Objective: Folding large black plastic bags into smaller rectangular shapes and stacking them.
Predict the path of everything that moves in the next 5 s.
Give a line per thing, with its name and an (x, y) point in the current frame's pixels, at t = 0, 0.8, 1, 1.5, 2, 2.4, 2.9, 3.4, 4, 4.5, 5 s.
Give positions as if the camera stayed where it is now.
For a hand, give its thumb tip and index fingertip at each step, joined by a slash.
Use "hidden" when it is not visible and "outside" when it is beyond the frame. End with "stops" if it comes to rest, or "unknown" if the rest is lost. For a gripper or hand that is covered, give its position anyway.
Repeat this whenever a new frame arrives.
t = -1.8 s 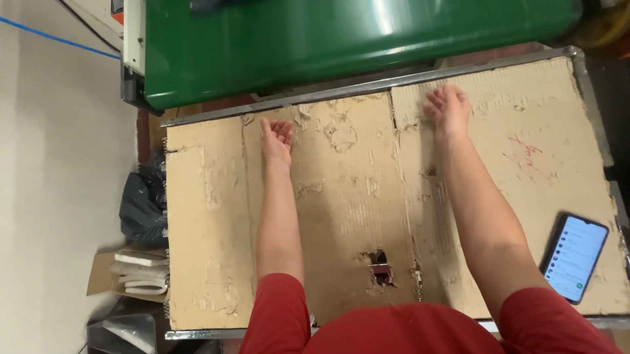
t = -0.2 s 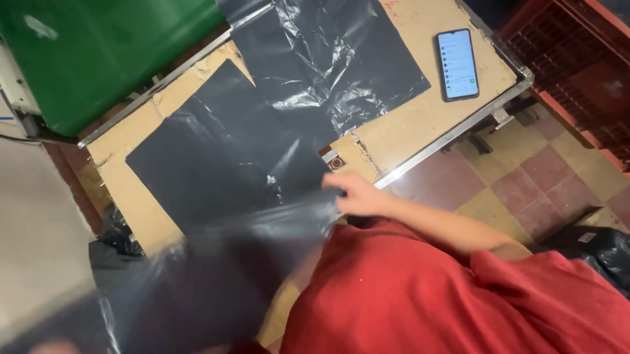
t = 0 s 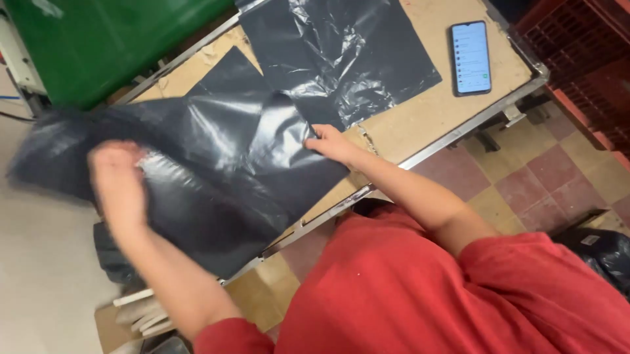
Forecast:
black plastic bag: (197, 172) (240, 154) (238, 156) (229, 150) (231, 146) (222, 141) (255, 171) (260, 168) (274, 158) (245, 174) (209, 186)
left hand: (120, 157)/(121, 156) (223, 252)/(218, 259) (221, 259)/(222, 263) (207, 225)/(187, 219) (221, 159)/(215, 146) (198, 153)/(217, 143) (159, 218)/(187, 203) (244, 256)/(240, 255) (219, 162)/(233, 167) (196, 178)/(190, 185) (330, 126)/(314, 94)
right hand: (307, 147)/(308, 144) (305, 138)/(307, 132) (294, 131)/(296, 127) (273, 114)/(275, 99) (223, 69)/(236, 59) (191, 67)/(210, 64) (315, 142)/(304, 142) (278, 218)/(259, 206) (298, 175)/(299, 180) (319, 140)/(322, 141) (397, 53)/(429, 32)

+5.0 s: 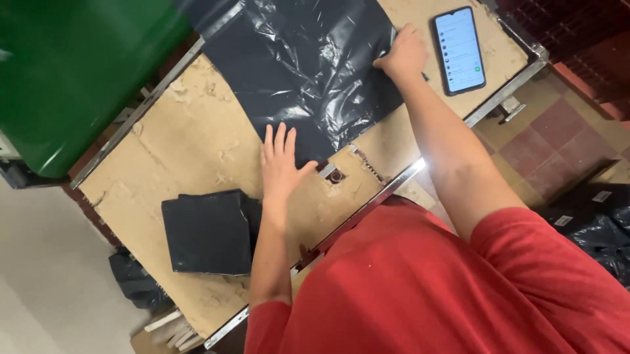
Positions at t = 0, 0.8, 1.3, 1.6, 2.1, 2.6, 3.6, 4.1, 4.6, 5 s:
black plastic bag: (300, 64) (281, 42) (300, 56) (358, 151) (294, 102) (298, 96) (290, 92) (292, 89) (292, 88) (325, 120)
left hand: (313, 162)/(290, 132) (298, 141)/(285, 122) (305, 152)/(302, 137) (351, 300)/(354, 279) (166, 117)/(197, 104) (224, 112)/(218, 111) (218, 113)/(215, 119) (222, 112)/(222, 121) (225, 91)/(261, 82) (220, 147)/(237, 143)
right hand: (372, 64)/(404, 37) (363, 20)/outside (330, 144)/(331, 139) (435, 130)/(428, 133) (351, 37)/(362, 38) (475, 62)/(476, 44) (307, 15)/outside outside outside (394, 88)/(382, 92)

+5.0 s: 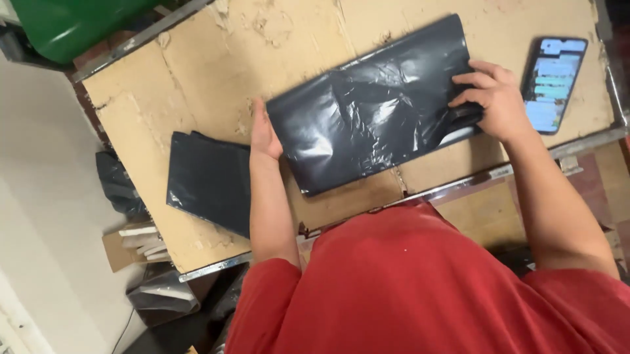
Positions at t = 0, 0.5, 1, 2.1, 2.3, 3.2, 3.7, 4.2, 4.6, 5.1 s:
black plastic bag: (211, 182) (211, 182) (211, 182) (211, 182) (211, 182) (228, 180) (242, 218) (238, 199) (283, 195) (380, 187)
black plastic bag: (374, 106) (377, 106) (418, 110) (441, 153) (362, 158) (221, 181) (187, 198) (219, 193) (236, 187) (404, 167)
left hand: (256, 99)/(272, 98) (339, 187)/(333, 185) (366, 76)/(366, 98) (392, 183)/(371, 176) (304, 177)/(278, 180) (169, 178)/(170, 183) (162, 179)/(171, 173) (158, 200)/(170, 194) (212, 178)/(197, 166) (383, 178)/(331, 111)
right hand: (466, 104)/(453, 103) (372, 193)/(356, 152) (435, 155)/(426, 164) (445, 156)/(464, 137) (398, 150)/(414, 119) (215, 157)/(209, 154) (201, 187)/(215, 166) (257, 188)/(259, 181) (265, 198)/(276, 175) (430, 187)/(444, 172)

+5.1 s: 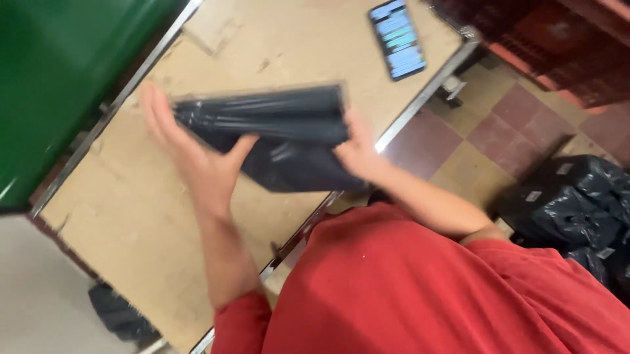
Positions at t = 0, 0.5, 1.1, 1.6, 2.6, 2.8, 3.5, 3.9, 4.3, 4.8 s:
black plastic bag: (281, 123) outside outside outside hidden hidden hidden hidden hidden hidden
black plastic bag: hidden hidden hidden hidden hidden hidden (61, 162) (188, 217) (206, 211) (186, 185)
black plastic bag: hidden hidden hidden hidden hidden hidden (244, 34) (299, 100) stops
left hand: (260, 134)/(184, 97) outside outside outside (59, 134)/(94, 120) (38, 132)/(78, 112) (56, 212)/(79, 196) (220, 309)/(238, 294) (183, 192)/(178, 175) (189, 208)/(185, 203)
right hand: (322, 135)/(324, 117) outside outside outside outside unknown

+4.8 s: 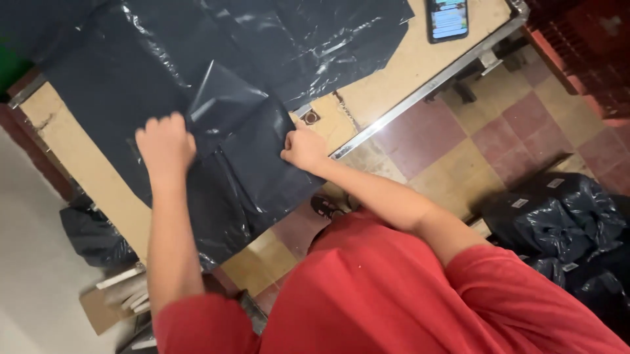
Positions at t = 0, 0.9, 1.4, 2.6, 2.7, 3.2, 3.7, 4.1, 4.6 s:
black plastic bag: (182, 108) (179, 107) (179, 129) (181, 151) (173, 160) (176, 161) (211, 253) (144, 140) (163, 94)
left hand: (181, 135)/(178, 129) (237, 186)/(191, 176) (262, 202)/(242, 207) (273, 223)/(240, 213) (254, 234)/(223, 225) (220, 256)/(199, 246) outside outside (71, 129)/(74, 134)
right hand: (283, 156)/(291, 152) (283, 146)/(290, 145) (283, 145)/(289, 144) (276, 135)/(285, 138) (262, 134)/(272, 135) (264, 152)/(253, 141) (345, 206)/(333, 190) (190, 27)/(191, 23) (168, 7)/outside

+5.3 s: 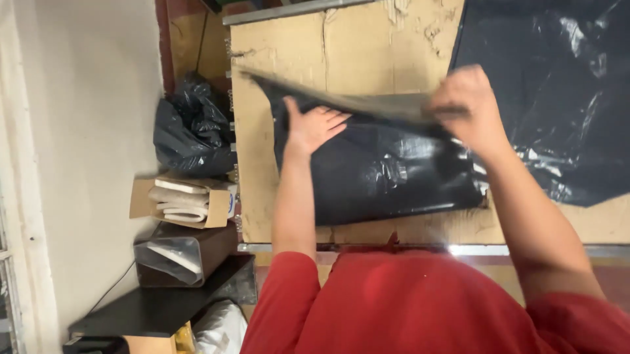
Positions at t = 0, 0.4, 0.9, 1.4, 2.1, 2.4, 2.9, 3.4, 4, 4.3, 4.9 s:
black plastic bag: (379, 152) (373, 171) (380, 179) (385, 180) (356, 176) (328, 172) stops
black plastic bag: (551, 93) (551, 93) (551, 93) (551, 93) (551, 93) (530, 108) (548, 89) (608, 56) (573, 207) (513, 98) (502, 91)
left hand: (289, 96)/(341, 99) (270, 151)/(276, 147) (326, 242)/(321, 238) (325, 157)/(332, 166) (314, 159)/(303, 160) (417, 151)/(413, 124) (440, 147)/(472, 131) (494, 152)/(504, 145) (516, 335)/(519, 309) (469, 35)/(452, 42) (487, 59)/(485, 34)
right hand: (426, 109)/(434, 106) (459, 200)/(444, 192) (343, 254)/(336, 221) (403, 219)/(397, 223) (510, 202)/(504, 200) (625, 135)/outside outside outside outside outside (617, 21)/outside

